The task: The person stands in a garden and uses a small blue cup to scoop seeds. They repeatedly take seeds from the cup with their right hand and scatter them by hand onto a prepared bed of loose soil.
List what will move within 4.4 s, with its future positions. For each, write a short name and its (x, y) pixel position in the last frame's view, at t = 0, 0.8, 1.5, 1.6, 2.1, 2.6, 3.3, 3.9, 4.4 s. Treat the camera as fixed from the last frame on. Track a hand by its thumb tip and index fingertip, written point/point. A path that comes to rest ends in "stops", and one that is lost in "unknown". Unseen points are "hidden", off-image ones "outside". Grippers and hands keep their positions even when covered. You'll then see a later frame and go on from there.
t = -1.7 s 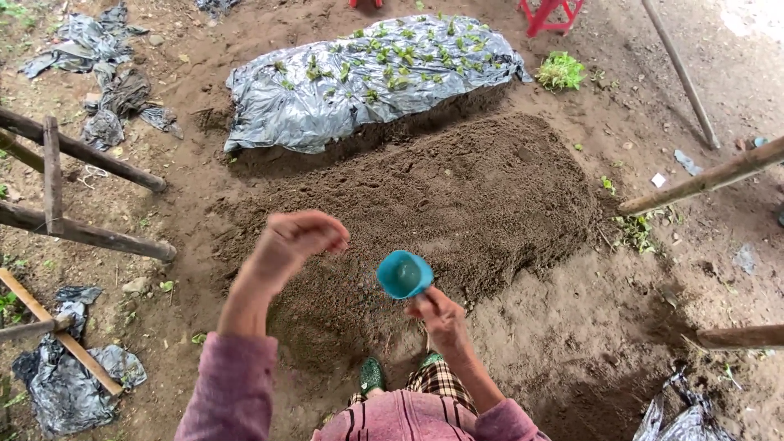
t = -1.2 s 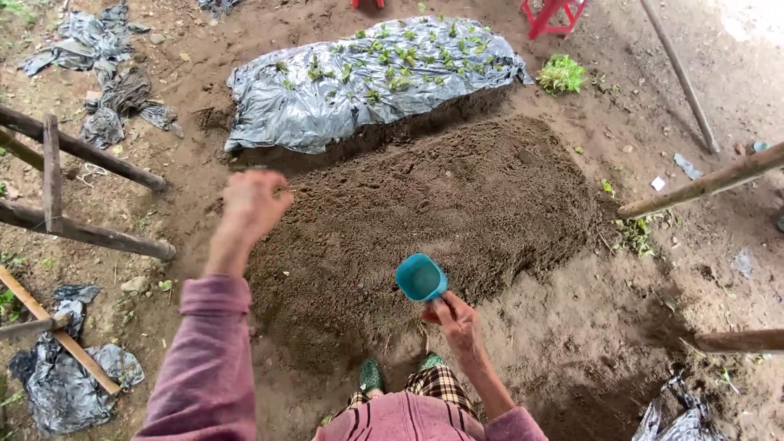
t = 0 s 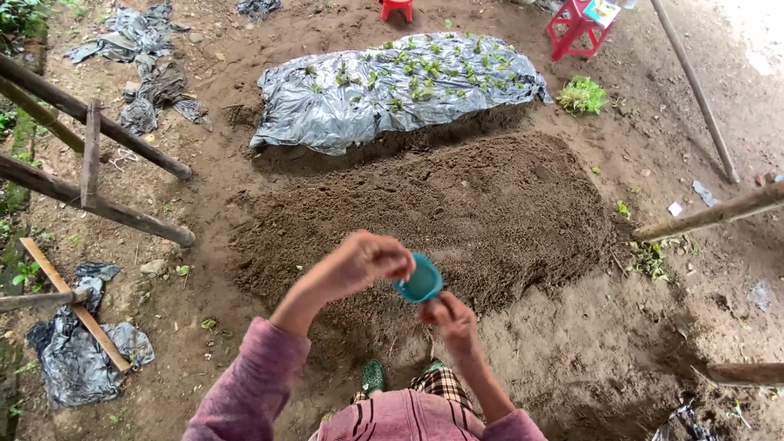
small blue plastic cup: (418, 279) (437, 302) (511, 273) (534, 265) (575, 265) (568, 246) (665, 223) (674, 204) (671, 188)
left hand: (399, 270)/(407, 275) (429, 304)/(432, 305) (521, 261)/(524, 272) (542, 231)/(558, 236) (549, 234)/(551, 228) (568, 255)/(556, 270) (629, 175)/(625, 175) (695, 191)/(693, 189) (662, 199)/(669, 205)
right hand: (434, 303)/(423, 302) (443, 322)/(432, 323) (521, 296)/(510, 295) (545, 292)/(533, 288) (592, 290)/(577, 283) (580, 273)/(571, 278) (675, 248)/(660, 249) (685, 222)/(670, 222) (684, 206)/(672, 208)

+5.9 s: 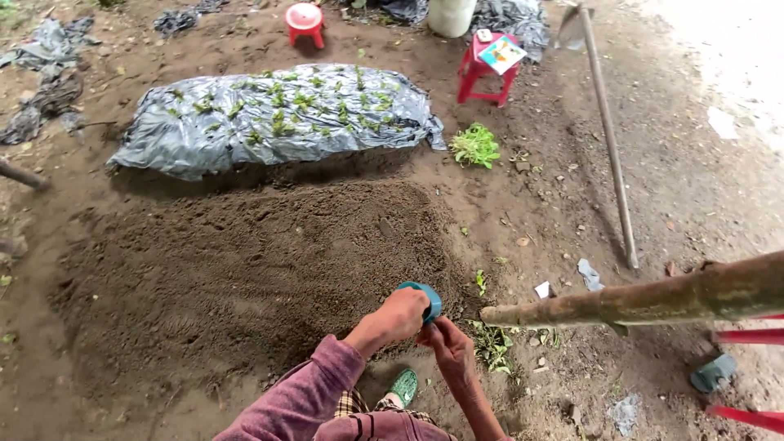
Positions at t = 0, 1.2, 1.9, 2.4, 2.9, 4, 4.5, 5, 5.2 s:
small blue plastic cup: (423, 301) (421, 286) (477, 284) (493, 293) (465, 307) (392, 335) (367, 296) (339, 295) (343, 306)
left hand: (422, 319)/(421, 327) (418, 302)/(413, 309) (461, 273)/(467, 280) (465, 249)/(470, 255) (439, 333)/(446, 273) (395, 360)/(382, 314) (371, 326)/(349, 284) (345, 322)/(322, 282) (351, 329)/(326, 284)
right hand: (432, 327)/(421, 327) (425, 315)/(416, 315) (479, 313)/(468, 313) (498, 324)/(488, 320) (480, 336)/(465, 339) (389, 344)/(388, 352) (419, 269)/(407, 268) (386, 274)/(383, 260) (344, 307)/(330, 310)

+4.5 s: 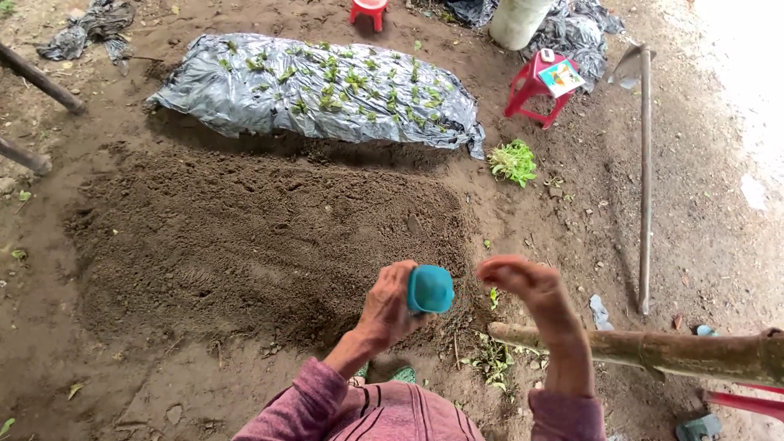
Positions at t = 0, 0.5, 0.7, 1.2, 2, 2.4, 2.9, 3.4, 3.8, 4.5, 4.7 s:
small blue plastic cup: (430, 289) (398, 282) (402, 293) (424, 291) (422, 299) (441, 303) (445, 298) (426, 294) (436, 301) (420, 288) (398, 290)
left hand: (428, 319)/(415, 273) (398, 309)/(384, 265) (403, 317)/(390, 268) (428, 315)/(412, 270) (437, 319)/(403, 280) (453, 317)/(429, 284) (456, 304)/(432, 277) (443, 310)/(407, 279) (452, 311)/(421, 282) (439, 300)/(397, 278) (417, 304)/(377, 278)
right hand: (499, 275)/(484, 271) (455, 272)/(452, 257) (414, 295)/(397, 295) (415, 310)/(410, 309) (477, 245)/(469, 233) (451, 314)/(452, 323) (451, 307)/(446, 315) (478, 266)/(469, 265) (447, 302)/(440, 310) (449, 227)/(438, 230) (436, 188)/(441, 204)

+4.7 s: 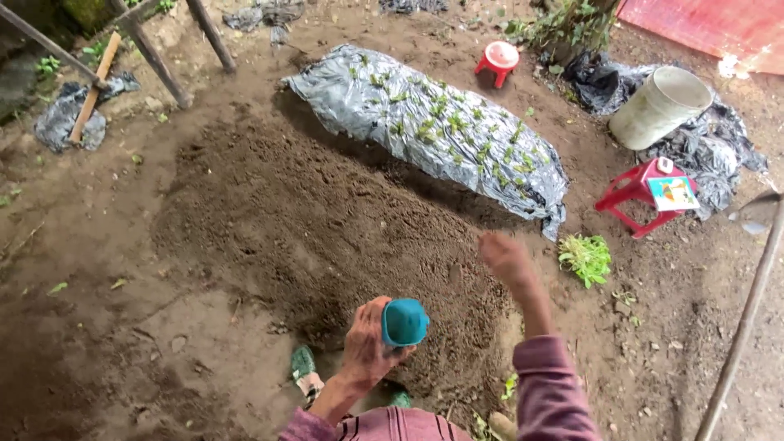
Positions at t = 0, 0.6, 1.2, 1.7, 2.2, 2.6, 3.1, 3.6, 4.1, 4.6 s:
small blue plastic cup: (403, 322) (337, 306) (336, 286) (289, 287) (270, 283) (265, 277) (243, 255) (213, 264) (243, 275) (274, 282)
left hand: (416, 345)/(389, 302) (356, 331)/(327, 282) (349, 307)/(318, 266) (308, 303)/(270, 269) (285, 302)/(249, 261) (275, 298)/(246, 253) (259, 276)/(219, 236) (230, 284)/(192, 247) (257, 298)/(231, 254) (290, 305)/(252, 263)
right hand: (481, 242)/(480, 259) (329, 311)/(335, 321) (320, 281)/(319, 285) (367, 219)/(359, 218) (282, 279)/(262, 289) (278, 294)/(277, 294) (215, 215)/(203, 227) (222, 223)/(217, 218) (244, 281)/(245, 287) (257, 244)/(246, 247)

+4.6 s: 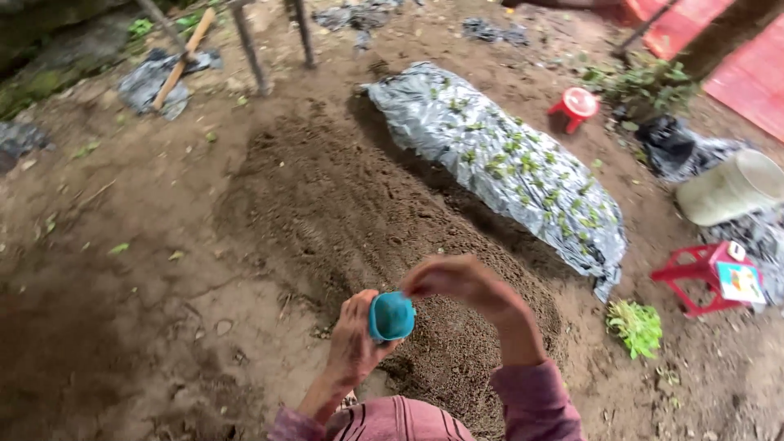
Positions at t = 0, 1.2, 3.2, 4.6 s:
small blue plastic cup: (391, 316) (503, 404) (500, 409) (492, 386)
left hand: (400, 342)/(376, 294) (502, 422)/(498, 380) outside/(489, 383) (501, 416)/(484, 360)
right hand: (418, 292)/(404, 292) (503, 427)/(495, 428) (586, 414)/(578, 413) (603, 361)/(596, 368)

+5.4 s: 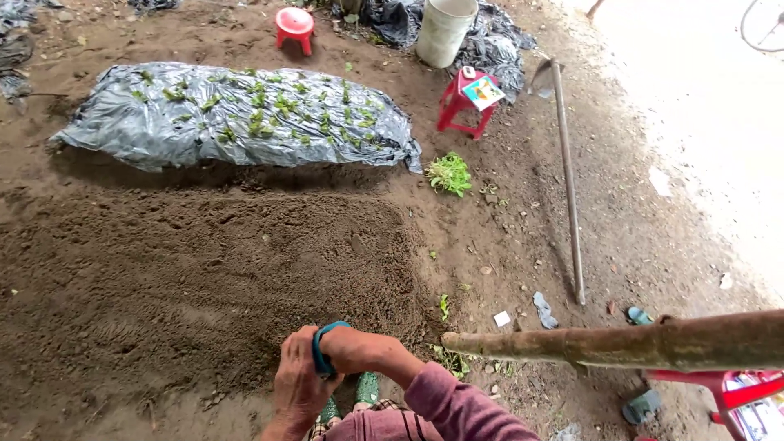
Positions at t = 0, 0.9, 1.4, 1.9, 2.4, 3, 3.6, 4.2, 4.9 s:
small blue plastic cup: (327, 347) (307, 346) (321, 359) (344, 357) (314, 374) (300, 382) (296, 361) (297, 338) (346, 298)
left hand: (340, 371)/(315, 329) (329, 368)/(285, 331) (343, 383)/(306, 346) (360, 370)/(324, 345) (341, 376)/(284, 367) (332, 390)/(285, 360) (293, 369)/(299, 369) (289, 365)/(305, 363) (238, 279)/(239, 265)
right hand: (330, 360)/(330, 366) (407, 270)/(408, 275) (329, 384)/(326, 389) (350, 367)/(348, 376) (335, 293)/(322, 285) (328, 369)/(324, 371) (317, 365)/(310, 370) (312, 360)/(317, 368) (371, 319)/(362, 321)

